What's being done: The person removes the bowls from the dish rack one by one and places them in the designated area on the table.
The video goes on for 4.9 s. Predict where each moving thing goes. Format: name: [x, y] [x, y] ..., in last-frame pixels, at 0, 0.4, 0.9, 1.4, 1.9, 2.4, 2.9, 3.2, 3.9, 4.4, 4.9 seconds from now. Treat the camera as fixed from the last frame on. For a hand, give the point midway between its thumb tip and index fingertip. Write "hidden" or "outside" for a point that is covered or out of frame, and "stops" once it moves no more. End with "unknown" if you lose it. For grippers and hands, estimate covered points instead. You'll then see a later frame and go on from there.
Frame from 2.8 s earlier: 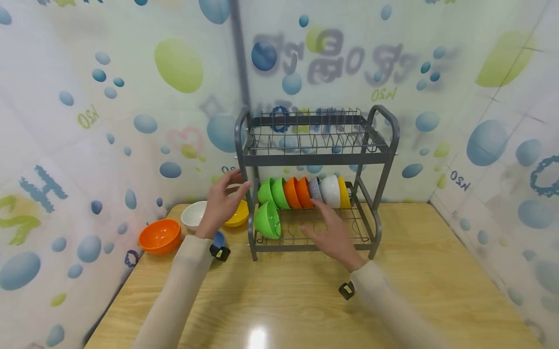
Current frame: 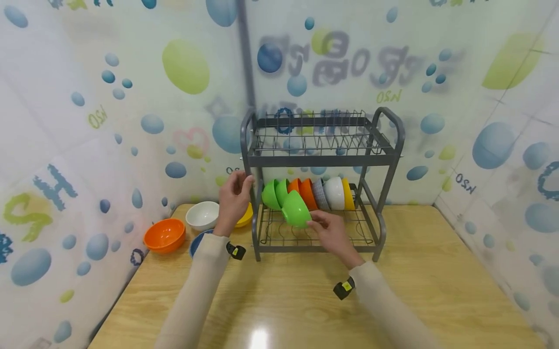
green plastic bowl: [295, 209] [302, 208] [304, 206] [298, 213] [295, 220] [290, 219] [273, 213] [262, 213] [219, 215] [185, 228] [163, 255]
left hand: [247, 177] [247, 176] [251, 193] [284, 228] [287, 244] [283, 239] [266, 238] [255, 238] [217, 239] [185, 248] [169, 273]
right hand: [300, 219] [310, 221] [316, 217] [310, 227] [310, 233] [303, 231] [328, 201] [354, 183] [390, 166] [388, 169] [387, 171]

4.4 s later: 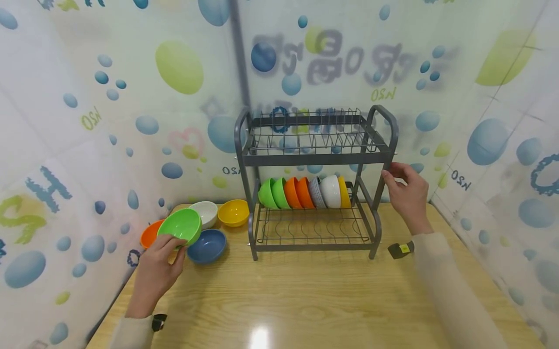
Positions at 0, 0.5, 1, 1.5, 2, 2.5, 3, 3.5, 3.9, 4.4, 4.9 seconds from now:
green plastic bowl: [180, 228] [159, 256] [162, 266] stops
left hand: [180, 248] [166, 273] [169, 285] [171, 284] [174, 274] [191, 246] [212, 219] [230, 195] [236, 184] [241, 170] [243, 175]
right hand: [382, 167] [381, 168] [382, 168] [382, 168] [382, 168] [382, 168] [382, 168] [382, 168] [383, 168] [347, 179] [342, 182]

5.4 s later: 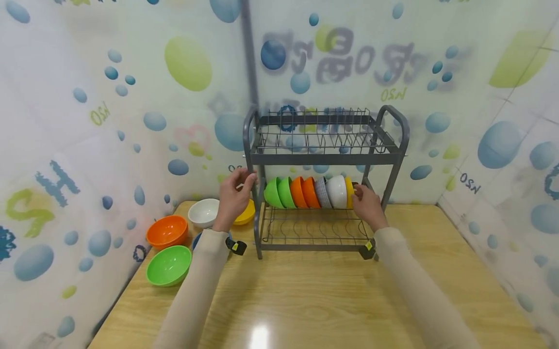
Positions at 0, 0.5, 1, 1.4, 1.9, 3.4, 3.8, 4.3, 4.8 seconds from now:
yellow plastic bowl: [349, 193] [350, 193] [353, 190] [355, 187] [356, 185] [335, 189] [330, 197] [323, 207] [312, 224]
left hand: [250, 174] [250, 174] [251, 174] [250, 175] [251, 175] [250, 174] [249, 176] [264, 203] [295, 240]
right hand: [350, 190] [349, 194] [353, 193] [357, 189] [359, 186] [342, 199] [341, 209] [338, 218] [327, 235]

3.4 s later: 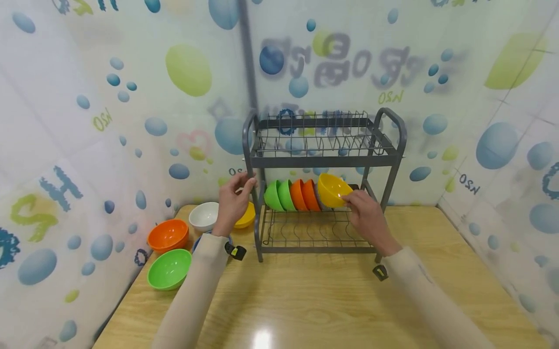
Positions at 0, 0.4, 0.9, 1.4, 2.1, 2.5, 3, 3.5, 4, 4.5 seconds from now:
yellow plastic bowl: [334, 191] [329, 199] [321, 209] [311, 226] [303, 234] [297, 228] [265, 208] [227, 193] [221, 189] [233, 198]
left hand: [249, 177] [248, 179] [263, 206] [294, 241] [295, 259] [289, 253] [260, 235] [227, 216] [222, 207] [233, 212]
right hand: [341, 200] [340, 210] [337, 219] [326, 236] [317, 245] [315, 237] [354, 195] [387, 172] stops

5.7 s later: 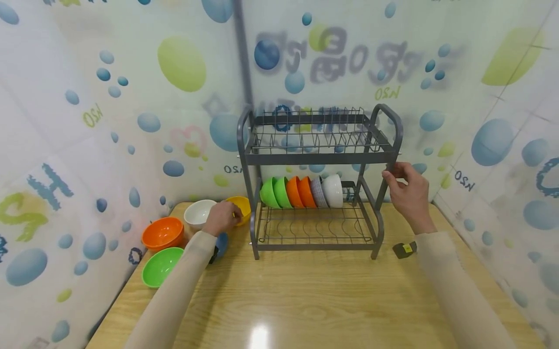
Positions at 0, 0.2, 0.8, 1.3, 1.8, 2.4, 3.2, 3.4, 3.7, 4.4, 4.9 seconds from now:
left hand: [237, 219] [237, 219] [240, 215] [239, 201] [238, 185] [240, 174] [246, 176] stops
right hand: [383, 168] [382, 168] [382, 168] [383, 169] [382, 168] [377, 173] [346, 185] [344, 182] [339, 183] [332, 192] [334, 193]

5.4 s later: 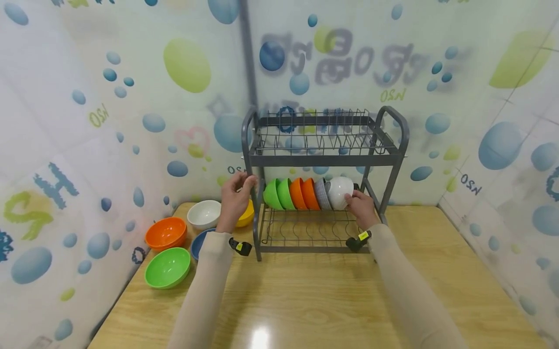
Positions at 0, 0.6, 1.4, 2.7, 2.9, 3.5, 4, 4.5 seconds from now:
white bowl: [341, 192] [342, 184] [337, 186] [325, 203] [322, 206] [311, 226] [305, 235] [299, 231]
left hand: [250, 178] [250, 177] [249, 178] [250, 188] [262, 198] [305, 245] [302, 259] [297, 254]
right hand: [342, 193] [345, 186] [342, 194] [338, 213] [339, 218] [326, 238] [321, 248] [321, 234]

